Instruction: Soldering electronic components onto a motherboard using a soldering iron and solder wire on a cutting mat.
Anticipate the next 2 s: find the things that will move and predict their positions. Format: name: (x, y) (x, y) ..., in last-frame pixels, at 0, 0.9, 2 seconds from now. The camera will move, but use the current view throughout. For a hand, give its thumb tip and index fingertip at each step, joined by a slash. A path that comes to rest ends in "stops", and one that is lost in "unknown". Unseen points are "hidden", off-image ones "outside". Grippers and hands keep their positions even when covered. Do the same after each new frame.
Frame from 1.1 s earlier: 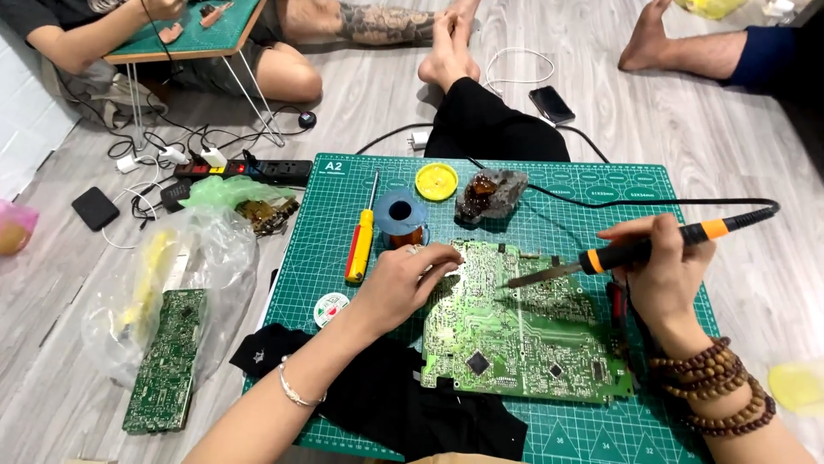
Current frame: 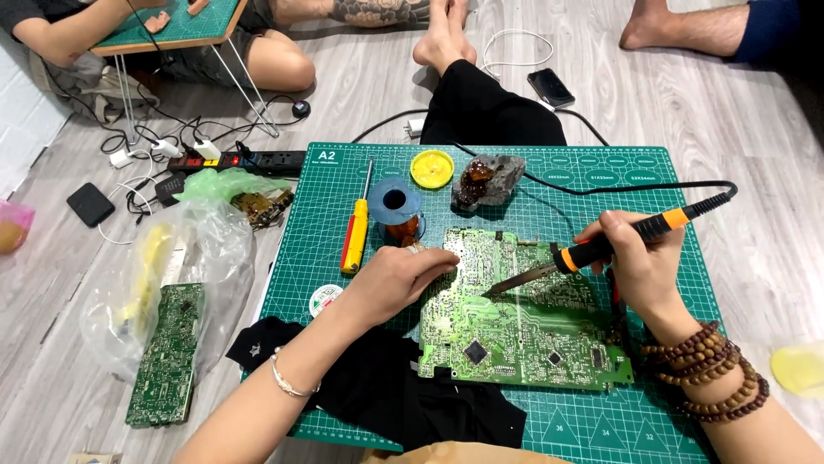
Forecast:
left hand: (448, 272)/(453, 257) (448, 272)/(447, 265) (440, 278)/(436, 273)
right hand: (609, 217)/(586, 235) (606, 218)/(586, 235) (584, 230)/(566, 239)

